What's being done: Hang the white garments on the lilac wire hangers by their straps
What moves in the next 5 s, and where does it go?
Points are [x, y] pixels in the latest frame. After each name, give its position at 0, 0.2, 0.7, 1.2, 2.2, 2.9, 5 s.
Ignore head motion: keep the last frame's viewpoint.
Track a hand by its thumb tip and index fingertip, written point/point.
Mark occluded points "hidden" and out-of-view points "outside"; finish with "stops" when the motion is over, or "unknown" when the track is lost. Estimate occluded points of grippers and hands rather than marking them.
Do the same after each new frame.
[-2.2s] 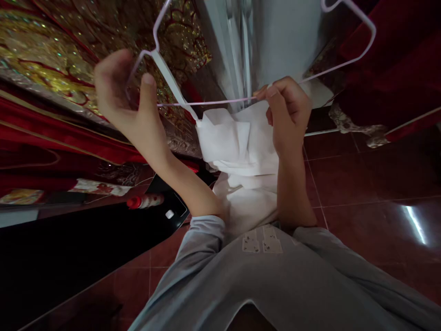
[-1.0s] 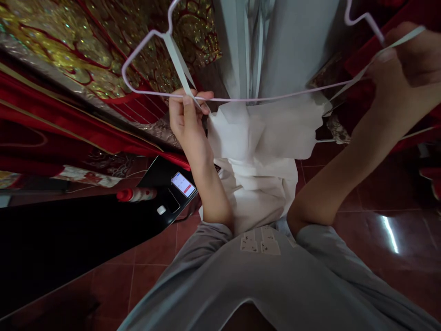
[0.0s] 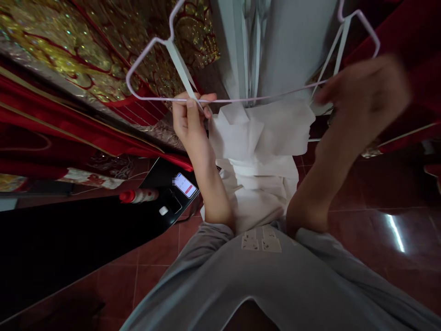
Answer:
lilac wire hanger: [254, 99] [254, 100] [267, 101] [262, 103] [251, 102] [248, 101] [250, 104]
white strappy garment: [256, 156] [253, 160] [248, 162] [250, 161] [248, 165] [258, 163] [257, 162]
left hand: [183, 94]/[196, 103] [181, 95]/[195, 103] [192, 101]/[206, 115] [103, 59]/[149, 27] [197, 103]/[204, 100] [194, 99]/[204, 102] [195, 96]/[204, 105]

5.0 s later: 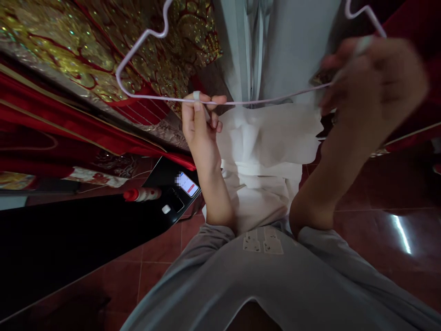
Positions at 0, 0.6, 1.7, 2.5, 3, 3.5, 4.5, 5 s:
lilac wire hanger: [252, 102] [260, 99] [268, 97] [249, 95] [255, 96] [264, 93] [264, 93] [254, 96]
left hand: [196, 94]/[205, 103] [161, 119]/[146, 99] [145, 56]/[145, 48] [187, 89]/[196, 86] [187, 91]/[195, 86] [193, 82]/[206, 89] [197, 83]/[211, 90] [200, 87]/[206, 92]

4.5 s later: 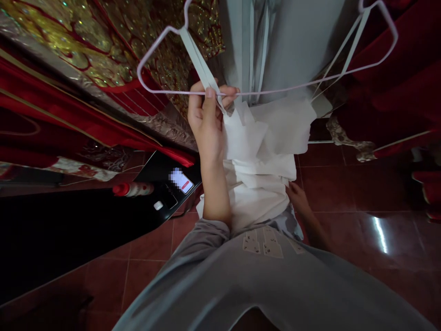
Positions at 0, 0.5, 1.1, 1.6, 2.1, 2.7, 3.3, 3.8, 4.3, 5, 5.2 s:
white strappy garment: [260, 161] [258, 159] [259, 156] [261, 156] [262, 156] [263, 155] [262, 155] [257, 156] [255, 160] [250, 163] [247, 160]
left hand: [201, 75]/[214, 85] [206, 80]/[210, 86] [206, 88]/[213, 87] [209, 79]/[212, 87] [210, 80]/[213, 85] [211, 81]/[216, 87] [216, 81]/[216, 87] [211, 83]/[212, 85] [214, 83]/[217, 82] [200, 90]/[217, 97] [111, 58]/[158, 24]
right hand: [282, 184]/[283, 182] [269, 190]/[270, 186] [233, 190]/[222, 182] [224, 179]/[226, 170] unknown

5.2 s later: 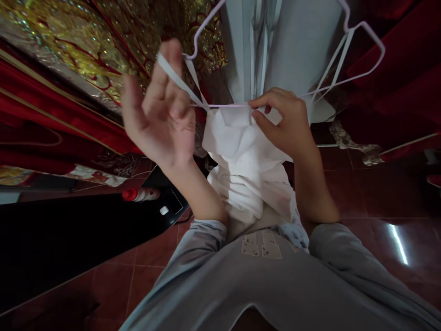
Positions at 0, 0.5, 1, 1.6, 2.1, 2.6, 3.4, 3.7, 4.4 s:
lilac wire hanger: [270, 102] [264, 103] [267, 101] [266, 102] [270, 101] [272, 101] [276, 102] [275, 101] [281, 102]
white strappy garment: [249, 165] [250, 167] [256, 164] [256, 164] [258, 161] [258, 164] [252, 165] stops
left hand: [129, 79]/[170, 50] [194, 102]/[202, 94] [207, 93]/[215, 102] [207, 94]/[215, 103] [210, 96]/[217, 104] [212, 98]/[216, 104] [181, 122]/[167, 100] [173, 115]/[162, 106] [175, 66]/[188, 82]
right hand: [253, 115]/[250, 112] [249, 117]/[242, 109] [337, 84]/[339, 66] [336, 73]/[336, 72] [378, 31]/outside unknown

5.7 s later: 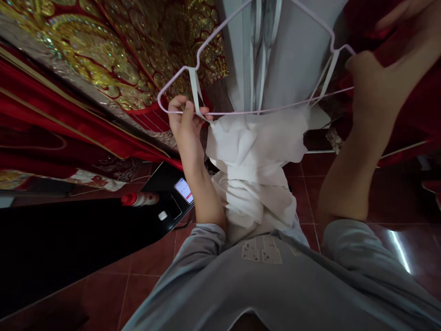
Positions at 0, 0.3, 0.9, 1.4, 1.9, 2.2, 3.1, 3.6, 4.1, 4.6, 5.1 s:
lilac wire hanger: [262, 111] [265, 111] [266, 114] [271, 112] [266, 113] [264, 112] [271, 111] [274, 111] [277, 111] [273, 113] [275, 108]
left hand: [190, 97]/[185, 103] [193, 96]/[186, 103] [218, 119]/[224, 130] [149, 109]/[159, 94] [212, 104]/[218, 117] [207, 106]/[216, 116] [213, 106]/[217, 116] [169, 122]/[168, 116] [216, 105]/[215, 79] [189, 110]/[197, 112] [201, 107]/[208, 111]
right hand: [346, 71]/[363, 29] [273, 126]/[269, 103] [248, 137]/[259, 114] [253, 135]/[262, 114] [267, 132]/[273, 112] [323, 96]/[323, 84] [295, 102]/[294, 82] [274, 112]/[274, 104] [276, 113]/[275, 107] [276, 115]/[267, 111] [341, 89]/[341, 79]

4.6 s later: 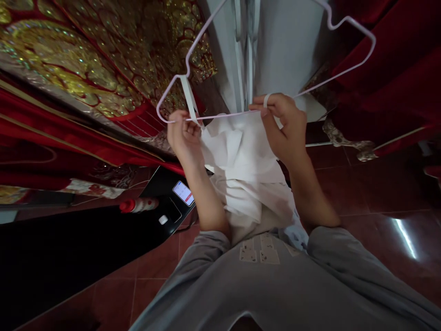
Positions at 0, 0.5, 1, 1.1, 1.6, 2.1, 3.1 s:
left hand: [176, 112]/[183, 114] [185, 109]/[193, 113] [179, 108]/[188, 112] [178, 107]/[187, 112] [181, 108]/[190, 113] [189, 116]/[199, 117] [190, 113]/[199, 108]
right hand: [263, 112]/[255, 109] [330, 80]/[328, 69] [351, 59]/[362, 33] [344, 54]/[350, 31] [331, 58]/[331, 14] [256, 116]/[247, 119] [252, 119]/[245, 122]

